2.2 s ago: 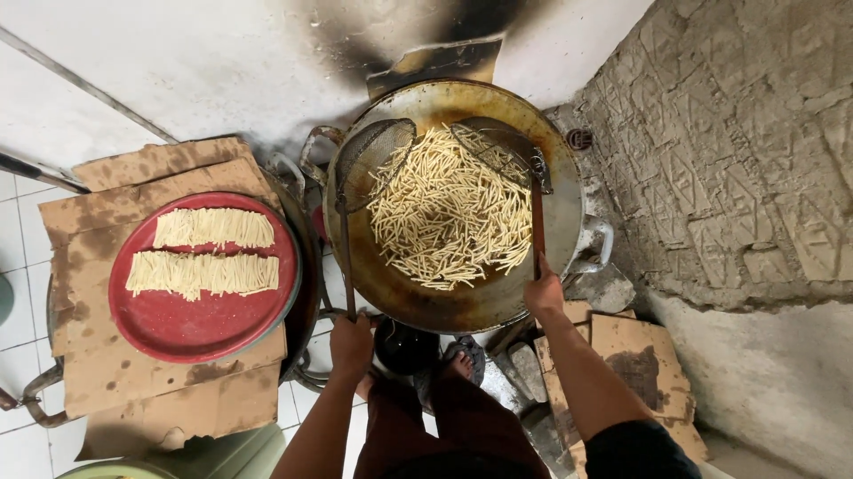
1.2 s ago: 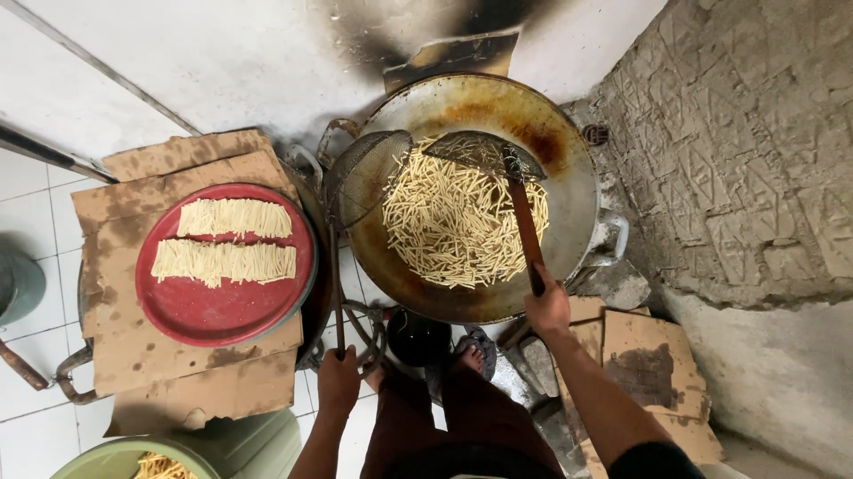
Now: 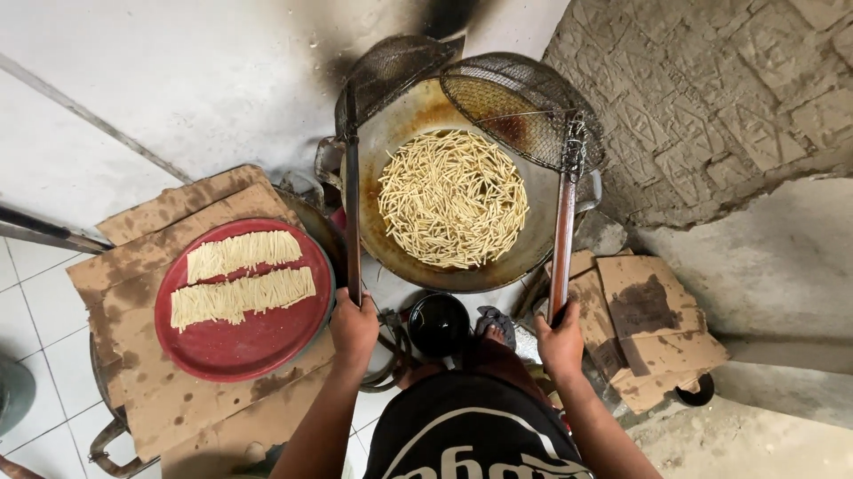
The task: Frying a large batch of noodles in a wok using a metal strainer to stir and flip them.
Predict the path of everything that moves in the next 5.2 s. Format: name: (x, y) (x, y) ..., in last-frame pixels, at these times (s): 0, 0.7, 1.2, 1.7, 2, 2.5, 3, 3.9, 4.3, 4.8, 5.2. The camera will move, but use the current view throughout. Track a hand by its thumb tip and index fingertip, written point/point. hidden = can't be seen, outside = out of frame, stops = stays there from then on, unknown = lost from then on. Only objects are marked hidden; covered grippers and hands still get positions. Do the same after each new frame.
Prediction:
smaller wire strainer with light wooden handle: (367, 106) (369, 117) (440, 223) (481, 266) (518, 314) (545, 407) (463, 345) (448, 342) stops
larger wire strainer with reddish wooden handle: (546, 133) (531, 162) (461, 241) (489, 277) (521, 324) (545, 408) (467, 350) (450, 346) stops
left hand: (364, 292)/(351, 293) (380, 295)/(384, 303) (444, 351)/(441, 356) (516, 402)/(514, 401) outside outside (468, 463)/(454, 463) (447, 447)/(444, 447) (446, 445)/(442, 442) (452, 446)/(446, 439) (453, 445)/(451, 444)
right hand: (539, 316)/(557, 308) (519, 320)/(524, 310) (467, 344)/(466, 348) (499, 385)/(496, 390) (557, 462)/(547, 442) outside (459, 448)/(460, 445) (566, 412)/(573, 411) (568, 415)/(576, 426) (565, 419)/(584, 418) (456, 421)/(438, 429)

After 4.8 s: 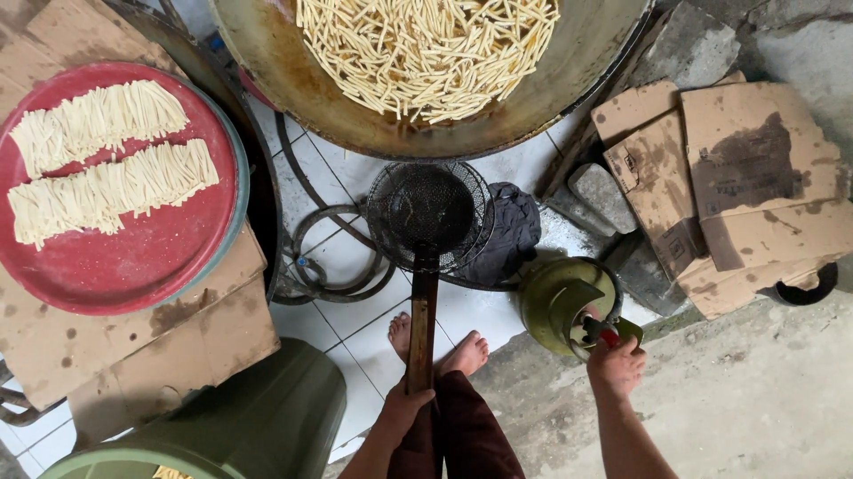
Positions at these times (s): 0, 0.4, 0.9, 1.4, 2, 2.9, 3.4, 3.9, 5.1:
smaller wire strainer with light wooden handle: (425, 242) (428, 246) (417, 267) (449, 384) outside outside outside outside outside
larger wire strainer with reddish wooden handle: (431, 247) (436, 252) (471, 269) (653, 328) outside outside outside outside outside
batch of frying noodles: (426, 47) (426, 47) (426, 47) (426, 47) (426, 47) outside outside outside outside
left hand: (432, 393)/(427, 379) (431, 394)/(431, 389) (420, 454)/(417, 450) outside (333, 454)/(335, 381) (139, 334)/(122, 261) (232, 274)/(180, 207) (254, 272)/(202, 230) (178, 289)/(148, 247)
right hand: (604, 342)/(633, 340) (442, 354)/(421, 360) (472, 389)/(475, 386) outside outside/(746, 465) (528, 211)/(544, 154) (552, 108)/(552, 61) (582, 82)/(591, 31) (564, 189)/(615, 103)

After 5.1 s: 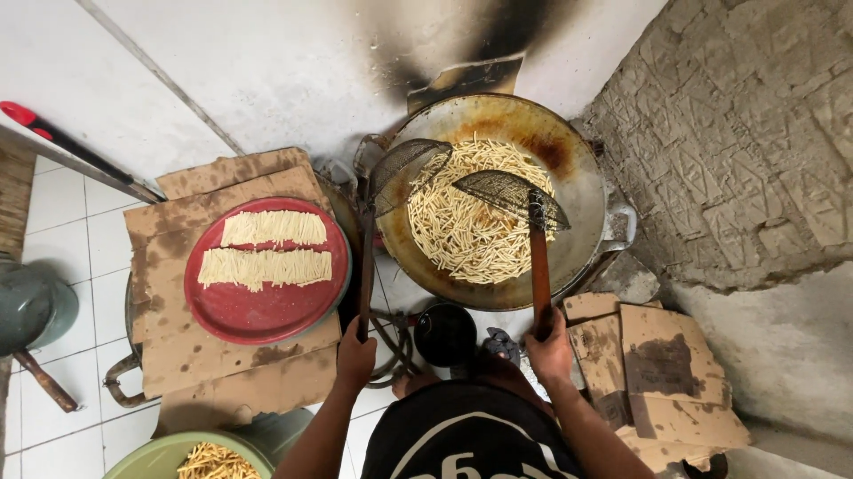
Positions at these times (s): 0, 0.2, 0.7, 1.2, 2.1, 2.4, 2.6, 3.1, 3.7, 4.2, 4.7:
smaller wire strainer with light wooden handle: (386, 194) (382, 200) (393, 205) (391, 207) (390, 210) (400, 213) stops
larger wire strainer with reddish wooden handle: (525, 206) (529, 224) (554, 251) (572, 260) (571, 253) (561, 259) (569, 254) (579, 252) (578, 251) (578, 250) (587, 249)
left hand: (371, 334)/(355, 313) (371, 337)/(361, 316) (369, 342)/(368, 321) (368, 344)/(360, 322) (355, 343)/(351, 344) (360, 349)/(355, 346) (357, 352)/(351, 348) (366, 346)/(365, 349) (357, 364)/(354, 365) (361, 356)/(358, 352) (365, 353)/(362, 350)
right hand: (528, 337)/(553, 309) (543, 348)/(550, 342) (570, 399)/(570, 393) (580, 411)/(578, 394) (576, 400)/(576, 403) (569, 399)/(576, 409) (571, 401)/(575, 407) (574, 395)/(577, 406) (579, 399)/(583, 406) (580, 398)/(584, 403) (580, 389)/(581, 398)

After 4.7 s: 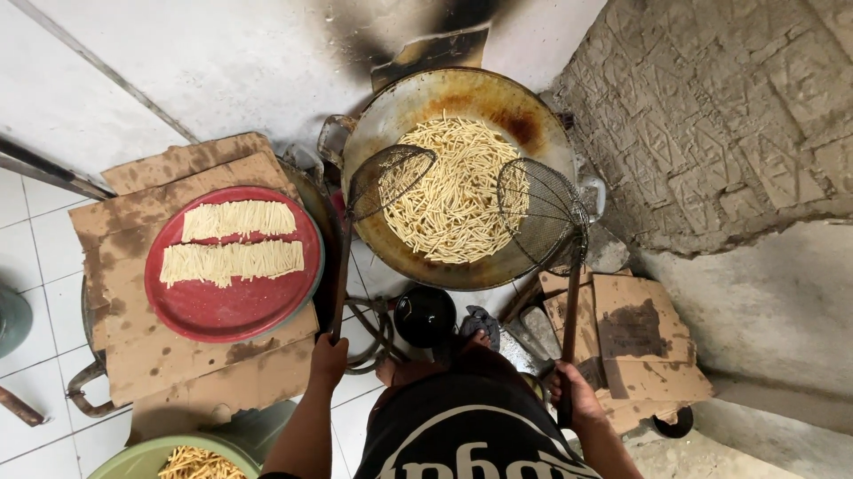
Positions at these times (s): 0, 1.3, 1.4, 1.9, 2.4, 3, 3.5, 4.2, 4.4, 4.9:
larger wire strainer with reddish wooden handle: (560, 224) (574, 232) (575, 232) (577, 231) (579, 233) stops

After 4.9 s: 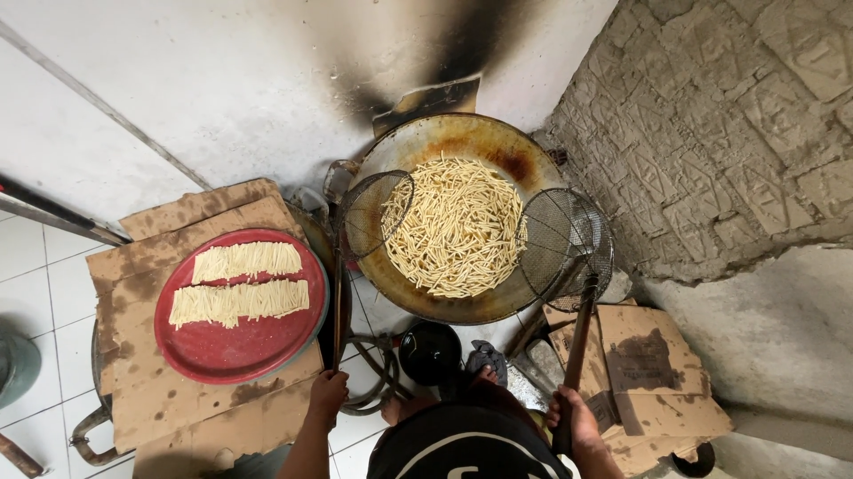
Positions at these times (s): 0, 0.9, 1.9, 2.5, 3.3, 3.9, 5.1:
smaller wire strainer with light wooden handle: (356, 234) (354, 234) (353, 234) (355, 233) (358, 236) (354, 204) (382, 180)
larger wire strainer with reddish wooden handle: (580, 263) (578, 263) (575, 262) (577, 263) (578, 263) (543, 185) (490, 213)
left hand: (345, 375)/(347, 376) (345, 376)/(346, 379) (345, 376)/(345, 378) (343, 376)/(345, 378) (350, 369)/(351, 364) (357, 353)/(351, 346) (395, 308)/(383, 306)
right hand: (559, 385)/(557, 397) (558, 386)/(558, 398) (557, 385)/(557, 396) (557, 385)/(557, 398) (561, 383)/(554, 390) (548, 286)/(549, 277) (559, 321)/(559, 296)

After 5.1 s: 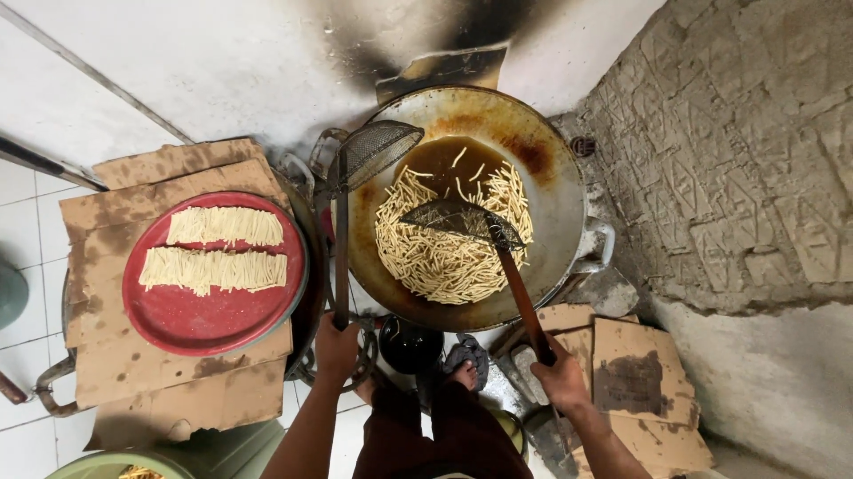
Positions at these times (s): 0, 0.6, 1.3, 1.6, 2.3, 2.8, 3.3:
smaller wire strainer with light wooden handle: (359, 173) (356, 171) (358, 183) (344, 167) (306, 185) (309, 190) (298, 198)
larger wire strainer with reddish wooden handle: (480, 226) (565, 165) (464, 241) (448, 226) (416, 231) (389, 259) (398, 265)
batch of frying noodles: (450, 239) (452, 227) (424, 230) (409, 223) (395, 251) (400, 263) (409, 255)
left hand: (354, 324)/(343, 317) (350, 320)/(341, 316) (347, 328)/(340, 323) (337, 327)/(330, 320) (307, 328)/(294, 318) (306, 335)/(304, 330) (293, 338)/(280, 328)
right hand: (536, 366)/(542, 334) (558, 259)/(560, 259) (449, 325)/(455, 322) (434, 342)/(440, 332) (416, 377)/(434, 356) (418, 431)/(428, 397) (417, 402)/(432, 365)

